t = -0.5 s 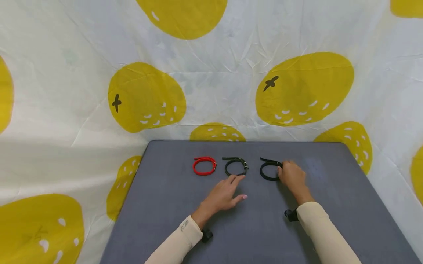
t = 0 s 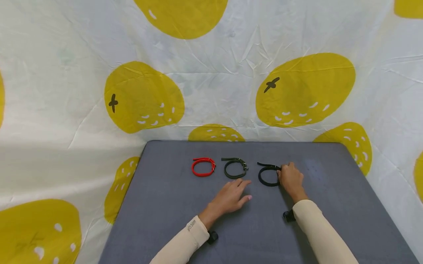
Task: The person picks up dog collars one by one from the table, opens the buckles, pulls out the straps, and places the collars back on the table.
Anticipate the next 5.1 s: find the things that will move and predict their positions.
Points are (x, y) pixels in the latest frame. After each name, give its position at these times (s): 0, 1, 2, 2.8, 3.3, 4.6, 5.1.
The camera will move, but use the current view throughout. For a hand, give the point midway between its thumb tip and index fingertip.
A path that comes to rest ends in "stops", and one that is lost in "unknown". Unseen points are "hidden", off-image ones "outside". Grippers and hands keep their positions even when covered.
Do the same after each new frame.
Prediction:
black dog collar: (270, 175) (245, 208) (239, 217) (236, 211) (240, 210) (238, 217) (238, 215)
left hand: (256, 191) (254, 198) (247, 218) (244, 211) (245, 210) (247, 221) (246, 219)
right hand: (286, 172) (257, 203) (251, 221) (247, 213) (253, 211) (251, 221) (257, 225)

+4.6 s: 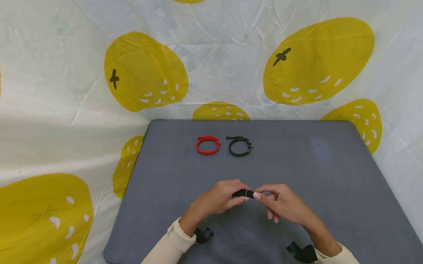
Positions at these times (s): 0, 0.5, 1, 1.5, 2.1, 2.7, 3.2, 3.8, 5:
left hand: (254, 198) (253, 197) (252, 199) (247, 195) (245, 193) (249, 192) (249, 190) (251, 191) (255, 185)
right hand: (259, 199) (264, 202) (255, 202) (259, 200) (258, 196) (256, 197) (254, 198) (260, 197) (264, 191)

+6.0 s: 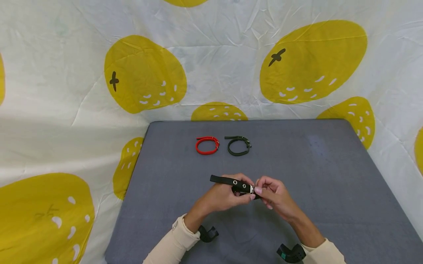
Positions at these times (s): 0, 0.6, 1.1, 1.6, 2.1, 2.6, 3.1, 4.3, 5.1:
black dog collar: (241, 187) (242, 187) (242, 188) (241, 188) (240, 189) (240, 188) (246, 188) (250, 184) (246, 193)
left hand: (258, 193) (255, 192) (257, 193) (252, 192) (254, 193) (252, 192) (255, 194) (243, 190) (206, 176)
right hand: (262, 193) (262, 192) (261, 193) (260, 189) (262, 192) (257, 190) (267, 191) (272, 189) (289, 175)

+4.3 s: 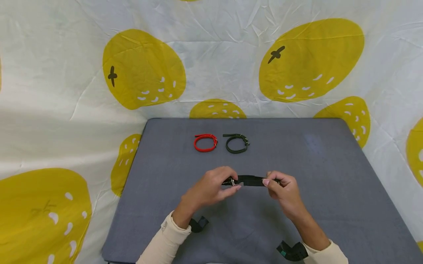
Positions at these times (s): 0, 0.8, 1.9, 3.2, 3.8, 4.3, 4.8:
black dog collar: (249, 181) (245, 191) (248, 211) (243, 204) stops
dark green dog collar: (237, 143) (237, 143) (237, 143) (237, 143) (237, 143) (232, 149) (231, 151)
left hand: (242, 187) (205, 174) (196, 206) (203, 190) (236, 152) (234, 146) (232, 149)
right hand: (271, 186) (287, 173) (308, 211) (280, 176) (248, 143) (243, 148) (242, 148)

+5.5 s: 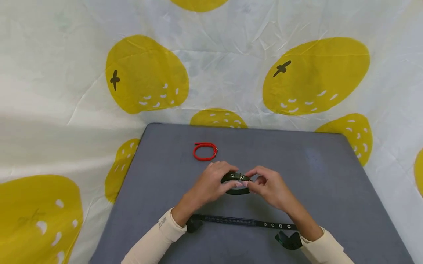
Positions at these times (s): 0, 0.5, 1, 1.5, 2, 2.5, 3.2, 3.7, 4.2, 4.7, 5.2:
dark green dog collar: (237, 182) (240, 192) (240, 194) (240, 198) (241, 202) (238, 201) (235, 200) stops
left hand: (243, 179) (251, 191) (247, 194) (247, 199) (252, 207) (250, 208) (246, 206) stops
right hand: (248, 182) (253, 192) (255, 196) (255, 201) (257, 206) (257, 208) (254, 206) (258, 205) (252, 204) (260, 205) (252, 206)

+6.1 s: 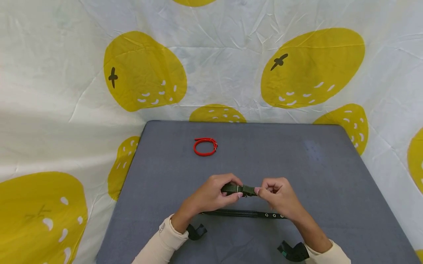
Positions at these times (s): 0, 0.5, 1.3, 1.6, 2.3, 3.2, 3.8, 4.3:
dark green dog collar: (241, 190) (243, 189) (246, 187) (245, 189) (246, 191) (249, 194) (238, 193) (240, 195)
right hand: (266, 196) (259, 192) (254, 188) (251, 189) (252, 189) (260, 186) (261, 190) (260, 201)

